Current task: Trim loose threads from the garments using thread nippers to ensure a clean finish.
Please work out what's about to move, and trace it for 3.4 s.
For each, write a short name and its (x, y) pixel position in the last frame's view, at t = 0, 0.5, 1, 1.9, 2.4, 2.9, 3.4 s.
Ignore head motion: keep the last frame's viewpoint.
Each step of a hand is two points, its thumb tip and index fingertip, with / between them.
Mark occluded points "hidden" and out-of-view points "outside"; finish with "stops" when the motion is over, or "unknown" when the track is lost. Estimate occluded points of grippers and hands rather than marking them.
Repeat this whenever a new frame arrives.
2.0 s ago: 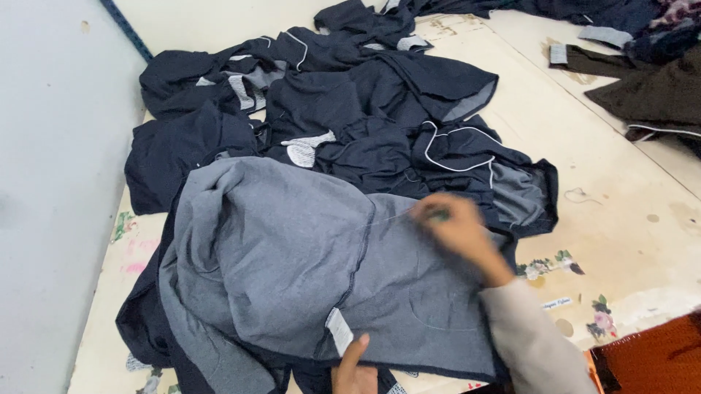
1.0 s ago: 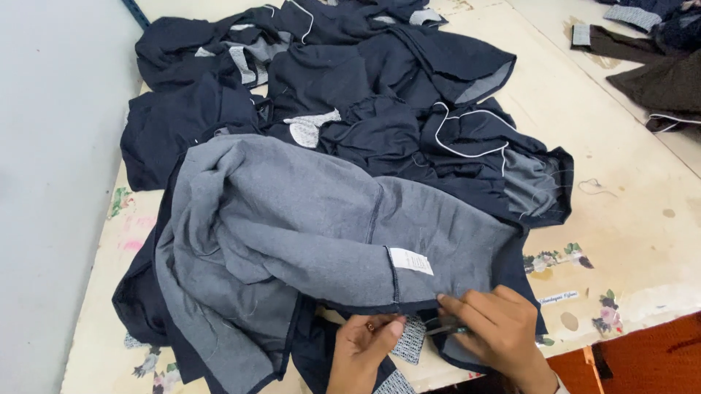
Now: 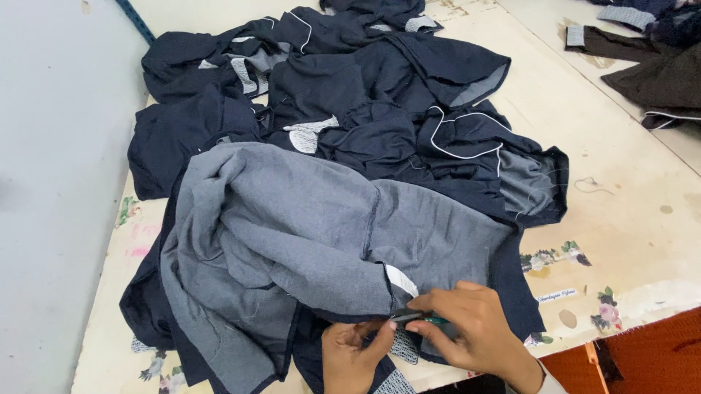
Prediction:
green thread nippers: (421, 317) (431, 303) (435, 284) (518, 289) (529, 271) (475, 282) (434, 321)
left hand: (391, 321)/(363, 347) (387, 318)/(394, 315) (387, 294)/(388, 273) (397, 302)/(415, 309) (402, 334)/(419, 340) (421, 351)/(425, 363) (386, 309)/(401, 320)
right hand: (409, 323)/(412, 311) (415, 306)/(423, 311) (420, 291)/(425, 302) (488, 286)/(519, 305) (499, 257)/(535, 283) (449, 281)/(461, 288) (421, 326)/(452, 324)

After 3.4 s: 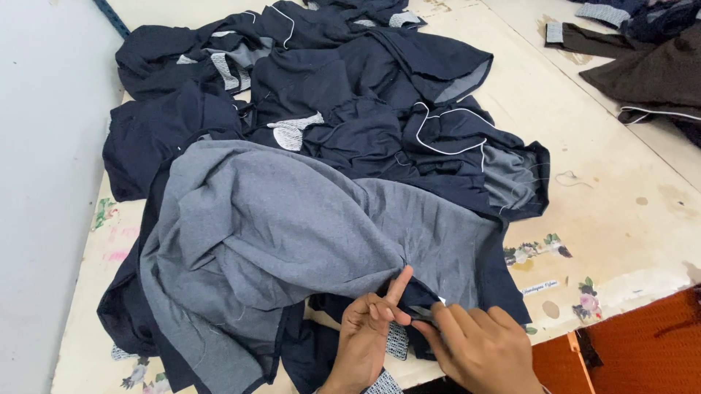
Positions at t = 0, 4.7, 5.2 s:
navy shirt with gray inside: (307, 252) (327, 241) (348, 231)
green thread nippers: (425, 317) (540, 142) (472, 216)
right hand: (412, 323)/(442, 319) (529, 138)/(535, 130) (476, 222)/(456, 206)

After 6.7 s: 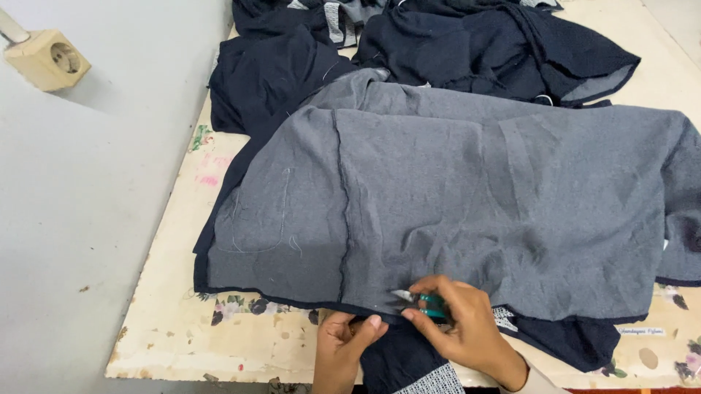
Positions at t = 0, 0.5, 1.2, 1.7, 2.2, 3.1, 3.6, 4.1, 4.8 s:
green thread nippers: (423, 303) (441, 300) (454, 329) (465, 320) (547, 283) (435, 329) (444, 306) (451, 290) (435, 323)
left hand: (378, 320)/(380, 313) (387, 320)/(341, 284) (409, 326)/(389, 292) (413, 330)/(386, 324) (344, 284)/(327, 264) (390, 332)/(375, 284) (410, 317)/(386, 293) (360, 334)/(361, 314) (395, 355)/(391, 344)
right hand: (405, 314)/(412, 295) (421, 306)/(427, 284) (433, 319)/(429, 307) (434, 342)/(445, 303) (565, 293)/(547, 259) (434, 302)/(412, 293) (406, 316)/(408, 277) (422, 288)/(422, 282) (417, 335)/(430, 304)

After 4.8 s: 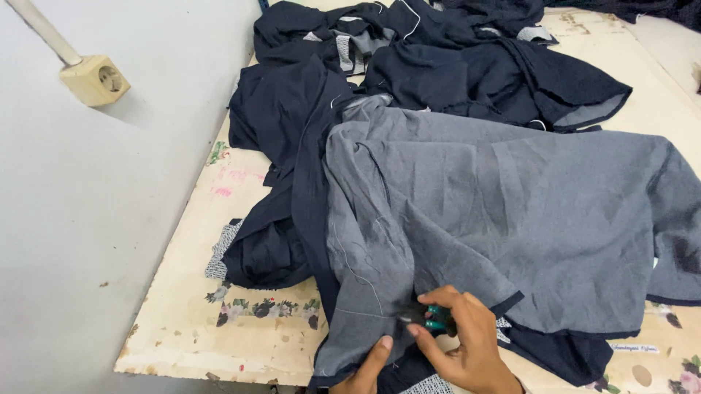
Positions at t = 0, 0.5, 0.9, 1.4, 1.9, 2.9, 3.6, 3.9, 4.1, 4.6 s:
green thread nippers: (425, 318) (418, 355) (426, 373) (386, 270) (389, 276) (406, 327) (452, 345) (414, 315) (366, 320) (368, 299)
left hand: (390, 356)/(386, 344) (311, 307)/(339, 286) (318, 309)/(355, 289) (334, 311)/(341, 299) (343, 317)/(325, 302) (331, 311)/(384, 301) (304, 319)/(364, 303) (264, 344)/(203, 371) (295, 335)/(285, 335) (307, 308)/(307, 306)
right hand: (407, 330)/(420, 301) (425, 350)/(400, 347) (406, 380)/(405, 366) (377, 279)/(374, 260) (374, 282)/(370, 267) (403, 318)/(378, 315) (432, 331)/(429, 337) (398, 313)/(393, 314) (355, 319)/(350, 315) (358, 304)/(354, 301)

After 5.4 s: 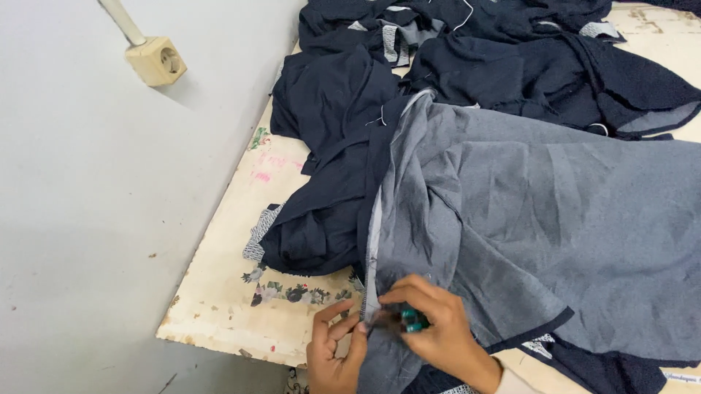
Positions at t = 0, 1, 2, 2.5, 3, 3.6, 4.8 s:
green thread nippers: (403, 320) (565, 269) (541, 267) (506, 231) (479, 254) hidden hidden
left hand: (359, 322)/(349, 302) (337, 318)/(356, 294) (385, 322)/(359, 320) (381, 329)/(352, 323) (369, 333)/(341, 327) (374, 336)/(347, 328) (406, 370)/(388, 315)
right hand: (385, 324)/(383, 303) (551, 256)/(546, 248) (508, 245)/(499, 260) (471, 225)/(471, 232) (449, 254)/(440, 252) (412, 376)/(400, 375) (422, 366)/(433, 357)

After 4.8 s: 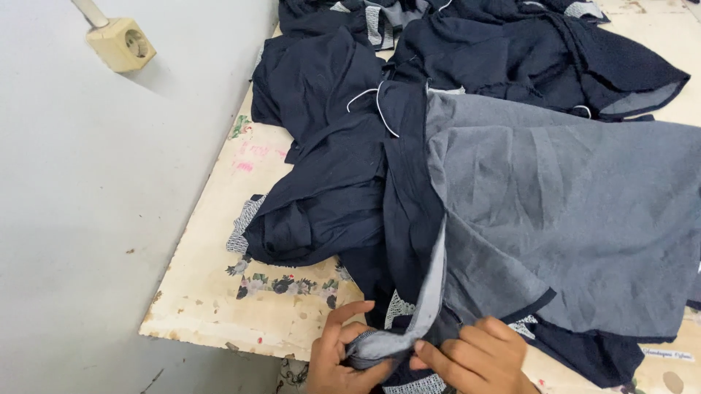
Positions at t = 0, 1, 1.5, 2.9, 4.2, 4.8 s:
navy shirt with gray inside: (469, 228) (465, 225) (463, 224) (460, 221) (453, 217) (459, 217)
green thread nippers: hidden (447, 355) (413, 350) (420, 299) (440, 284) (415, 293)
left hand: (392, 357)/(373, 304) (375, 338)/(345, 291) (385, 347)/(358, 292) (340, 342)/(315, 300) (336, 346)/(316, 299) (343, 349)/(323, 297)
right hand: (407, 354)/(417, 344) (441, 360)/(446, 330) (402, 367)/(417, 335) (418, 290)/(397, 290) (404, 283)/(400, 274) (420, 294)/(388, 281)

